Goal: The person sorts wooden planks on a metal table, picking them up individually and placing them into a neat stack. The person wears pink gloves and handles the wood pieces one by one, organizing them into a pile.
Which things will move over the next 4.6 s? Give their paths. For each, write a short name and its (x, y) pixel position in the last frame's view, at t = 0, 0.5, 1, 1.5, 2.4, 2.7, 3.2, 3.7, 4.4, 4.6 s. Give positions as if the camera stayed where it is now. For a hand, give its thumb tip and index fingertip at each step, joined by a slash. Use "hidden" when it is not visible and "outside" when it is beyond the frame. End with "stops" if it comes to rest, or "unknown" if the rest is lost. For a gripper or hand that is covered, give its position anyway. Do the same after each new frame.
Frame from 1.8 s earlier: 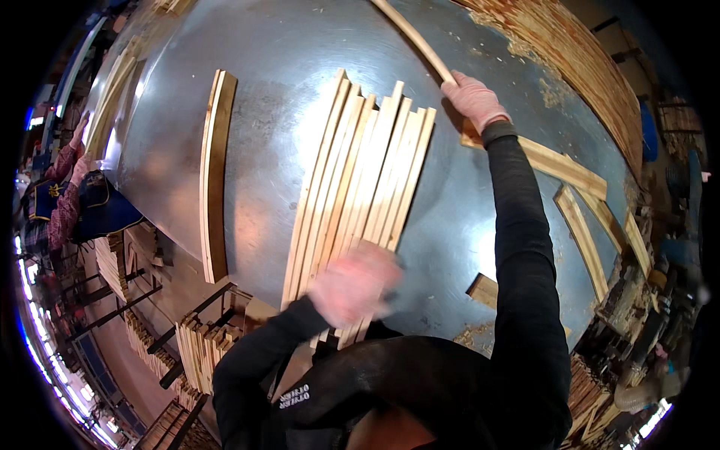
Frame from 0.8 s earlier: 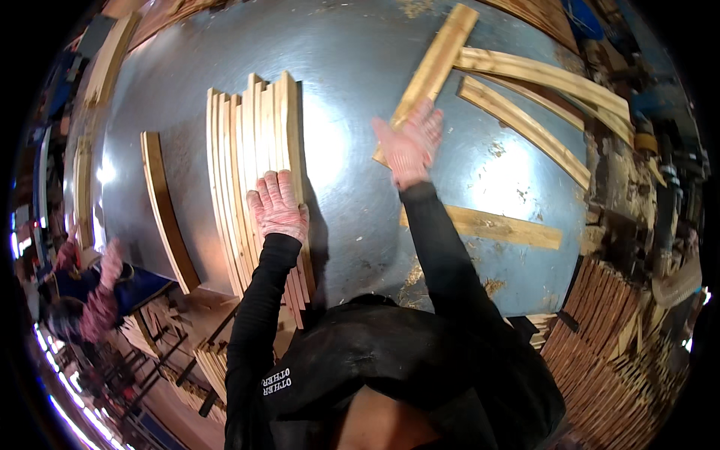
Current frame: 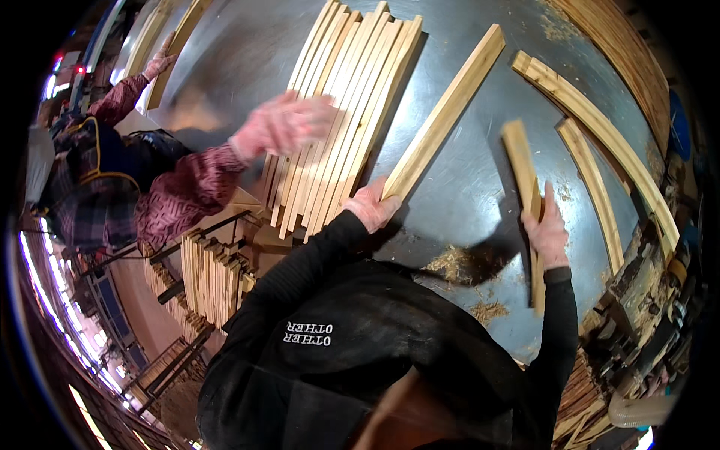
pale wooden plank: (441, 118) (402, 100) (341, 89) (344, 93) hidden hidden hidden hidden hidden hidden
pale wooden plank: (529, 202) (416, 102) (348, 87) (342, 87) hidden hidden hidden hidden hidden hidden
pale wooden plank: (602, 129) (602, 129) (531, 73) (381, 78) hidden hidden hidden hidden hidden hidden
pale wooden plank: hidden hidden hidden hidden (479, 96) (402, 88) (327, 76) (337, 85) (323, 95) (323, 95)
pale wooden plank: hidden hidden hidden hidden (604, 173) (604, 173) (588, 171) (530, 77) (461, 59) (422, 82)
pair of wooden planks: hidden hidden hidden hidden (565, 84) (565, 84) (565, 84) (561, 101) (483, 120) (476, 110)
left hand: (397, 202)/(395, 186) (381, 200)/(365, 168) (338, 172)/(321, 149) (352, 174)/(316, 148) (404, 173)/(399, 134) (389, 167)/(402, 153) (290, 167)/(289, 144) (303, 164)/(298, 141) (444, 163)/(440, 138) (414, 142)/(409, 135)
right hand: (527, 214)/(551, 184) (466, 83)/(491, 60) (534, 104)/(543, 90) (374, 75)/(404, 77) (450, 95)/(466, 96) (586, 122)/(608, 103) (570, 201)/(601, 166) (521, 122)/(543, 96) (486, 54)/(465, 57) (485, 49)/(467, 56)

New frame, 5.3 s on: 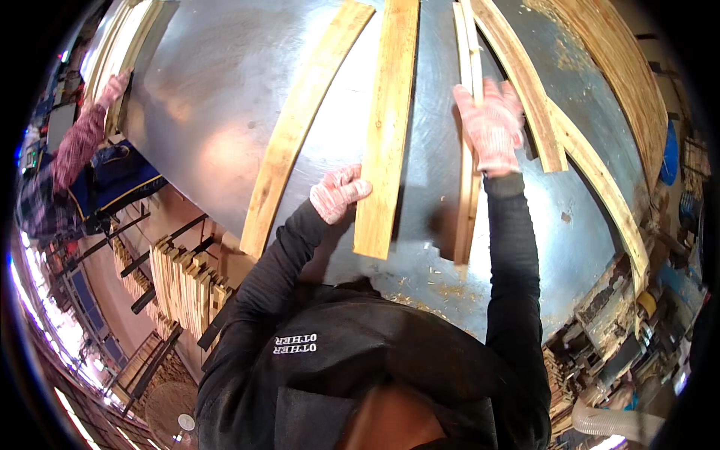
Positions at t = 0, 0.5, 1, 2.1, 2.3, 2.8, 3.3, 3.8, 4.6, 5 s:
pale wooden plank: (295, 124) (283, 109) (253, 101) (251, 149) (251, 149) (251, 149) hidden hidden hidden hidden
pale wooden plank: (388, 124) (306, 119) (241, 83) (262, 151) (262, 151) (262, 151) hidden hidden hidden hidden
pair of wooden planks: (469, 135) (426, 71) (426, 71) (410, 112) (403, 158) (367, 154) (319, 99) (320, 105) hidden hidden
reddish wooden plank: (523, 79) (523, 79) (523, 79) (516, 184) (461, 191) (393, 148) (339, 100) (341, 101) hidden hidden
knotty wooden plank: hidden hidden hidden (627, 237) (627, 237) (627, 237) (564, 124) (573, 158) (454, 153) (415, 163)
pale wooden plank: hidden hidden hidden hidden hidden hidden hidden hidden (448, 197) (439, 167)
red-streaked wooden plank: hidden hidden hidden (576, 182) (576, 182) (576, 182) (576, 182) (562, 187) (487, 163) (460, 156)
left hand: (367, 188)/(379, 175) (268, 186)/(252, 161) (252, 180)/(230, 149) (414, 139)/(388, 89) (391, 182)/(381, 121) (365, 164)/(354, 143) (320, 156)/(285, 115) (322, 150)/(289, 108) (376, 205)/(346, 156) (416, 220)/(387, 167)
right hand: (464, 95)/(491, 79) (398, 111)/(411, 81) (306, 66)/(296, 45) (511, 145)/(498, 144) (472, 115)/(459, 113) (368, 233)/(403, 202) (550, 131)/(569, 110) (575, 211)/(598, 171) (507, 102)/(472, 89) (463, 110)/(447, 108)

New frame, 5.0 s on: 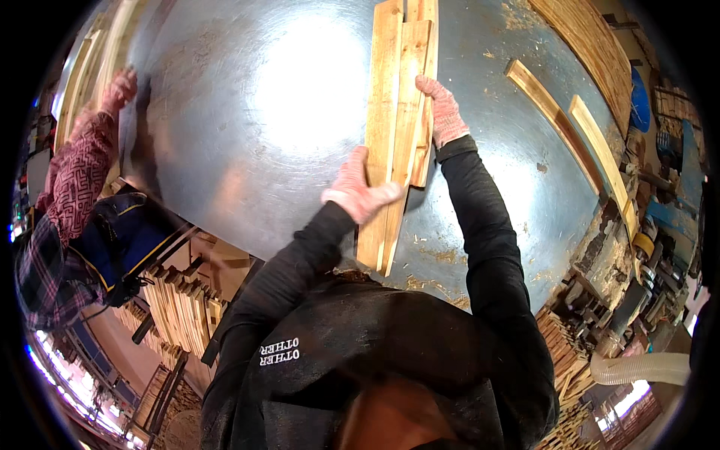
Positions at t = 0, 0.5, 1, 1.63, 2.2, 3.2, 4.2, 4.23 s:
knotty wooden plank: (381, 135) (280, 127) (294, 119) stops
pale wooden plank: (406, 135) (406, 140) (287, 127) (197, 116) (175, 118) hidden hidden hidden
red-streaked wooden plank: (425, 124) (430, 99) (443, 69) (402, 104) (294, 81) hidden hidden hidden
pale wooden plank: hidden hidden hidden (552, 104) (552, 104) (381, 32) (251, 10) (254, 13)
left hand: (394, 191)/(357, 147) (294, 167)/(262, 140) (257, 119)/(239, 92) (219, 124)/(183, 111) (251, 135)/(212, 100) (355, 164)/(306, 121) (209, 163)/(196, 133) (214, 166)/(202, 135)
right hand: (420, 79)/(404, 81) (418, 51)/(396, 61) (421, 42)/(415, 51) (424, 62)/(378, 80) (372, 116)/(368, 106) (407, 91)/(442, 69) (535, 110)/(550, 85) (530, 110)/(544, 84)

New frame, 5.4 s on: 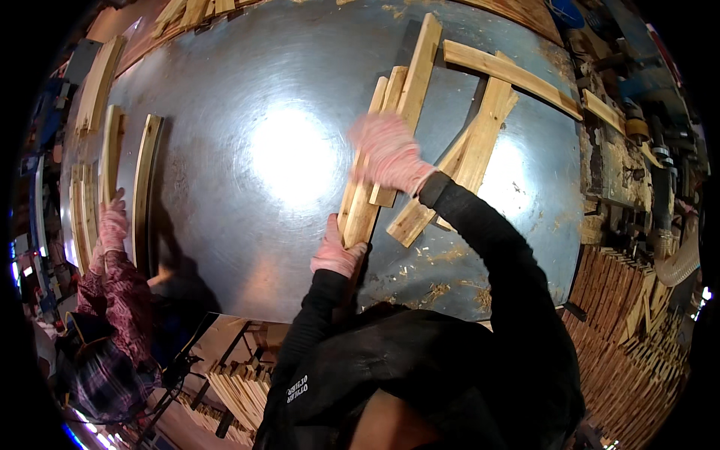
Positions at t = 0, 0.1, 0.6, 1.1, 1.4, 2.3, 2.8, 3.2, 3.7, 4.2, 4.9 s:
knotty wooden plank: (357, 174) (359, 164) (362, 174) (313, 194) (296, 213) (264, 207) (294, 207) (277, 204) (277, 212) (282, 191) (252, 192)
rough wooden plank: (370, 180) (371, 169) (371, 173) (372, 173) (376, 173) (485, 371) hidden hidden hidden hidden hidden
pale wooden plank: (411, 103) (408, 106) (385, 143) (376, 125) (270, 202) hidden hidden hidden hidden hidden hidden
reddish wooden plank: hidden hidden hidden hidden hidden (535, 112) (535, 112) (535, 112) (374, 52) (334, 122) (275, 184)
left hand: (367, 247)/(336, 217) (363, 246)/(339, 221) (371, 242)/(351, 209) (333, 235)/(318, 211) (298, 244)/(291, 230) (278, 229)/(267, 222) (303, 232)/(294, 234) (293, 254)/(280, 245) (299, 265)/(297, 251) (310, 221)/(301, 213) (300, 223)/(299, 216)
right hand: (356, 168)/(358, 122) (367, 143)/(395, 105) (371, 168)/(382, 147) (376, 184)/(375, 168) (363, 195)/(395, 164) (478, 367)/(481, 371) (503, 297)/(504, 298) (554, 306)/(565, 300) (404, 66)/(407, 44) (350, 148)/(353, 144) (384, 209)/(395, 160)

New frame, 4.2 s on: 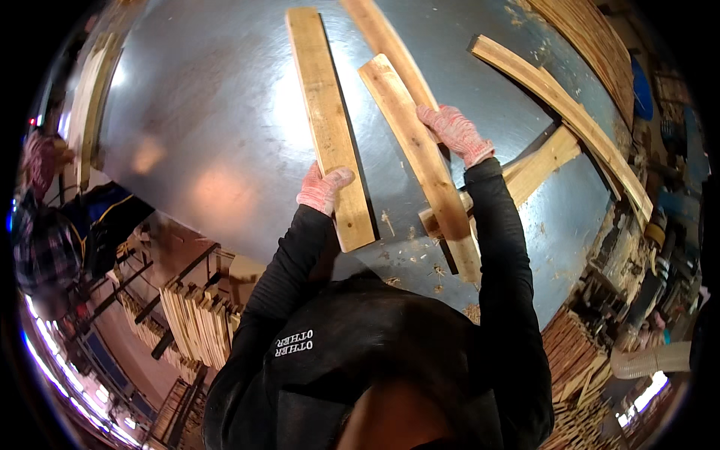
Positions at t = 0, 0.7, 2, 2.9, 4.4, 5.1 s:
knotty wooden plank: (328, 129) (294, 117) (247, 140) (219, 99) hidden hidden
reddish wooden plank: (413, 84) (324, 118) (255, 135) (238, 97) hidden hidden
knotty wooden plank: (419, 148) (419, 134) (268, 123) (242, 101) hidden hidden
pale wooden plank: hidden hidden hidden hidden (304, 155) (244, 147)
pale wooden plank: hidden hidden hidden hidden (352, 149) (345, 185)
left hand: (347, 174)/(338, 161) (333, 171)/(333, 163) (282, 205)/(234, 184) (282, 145)/(261, 103) (333, 175)/(324, 169) (298, 211)/(287, 182)
right hand: (421, 119)/(422, 116) (429, 194)/(461, 152) (287, 48)/(314, 52) (567, 161)/(584, 171) (368, 193)/(398, 160) (423, 185)/(450, 144)

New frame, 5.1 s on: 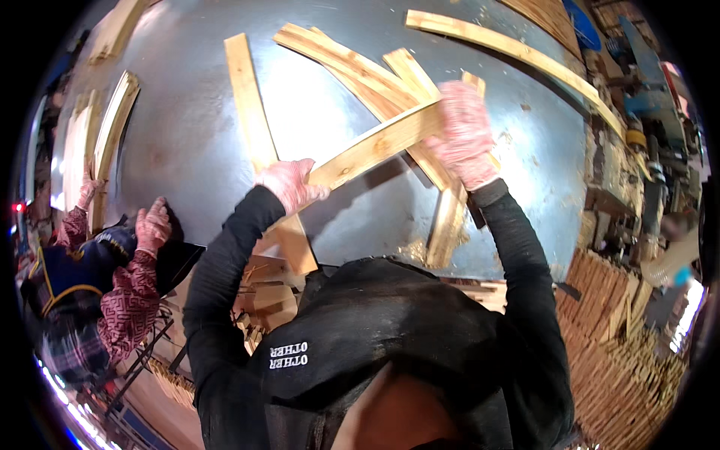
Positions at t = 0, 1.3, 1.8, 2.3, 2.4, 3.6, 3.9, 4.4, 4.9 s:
pale wooden plank: (260, 146) (320, 121) (337, 143) (310, 146) (309, 140) (264, 91) (265, 101) hidden hidden
pale wooden plank: (360, 155) (312, 120) hidden hidden hidden hidden hidden hidden hidden
knotty wooden plank: (360, 70) (422, 63) (324, 134) (296, 133) (292, 123) hidden hidden hidden hidden
reddish wooden plank: (377, 103) (377, 103) (377, 103) (354, 117) (313, 147) hidden hidden hidden hidden
pale wooden plank: hidden hidden (492, 72) (492, 72) (492, 72) (496, 39) (485, 74) (397, 80) (343, 76)
reddish wooden plank: hidden hidden hidden hidden hidden (551, 82) (551, 82) (508, 65) (415, 128)
left hand: (321, 193)/(304, 172) (325, 149)/(322, 130) (325, 146)/(326, 141) (297, 155)/(302, 150) (313, 153)/(305, 151) (279, 152)/(284, 143) (313, 159)/(306, 137) (384, 140)/(395, 138) (355, 150)/(356, 133)
right hand: (424, 139)/(436, 95) (438, 81)/(435, 75) (330, 190)/(352, 147) (376, 159)/(387, 147) (350, 192)/(362, 166) (460, 82)/(496, 72) (434, 116)/(457, 105) (510, 53)/(519, 38) (420, 115)/(434, 91)

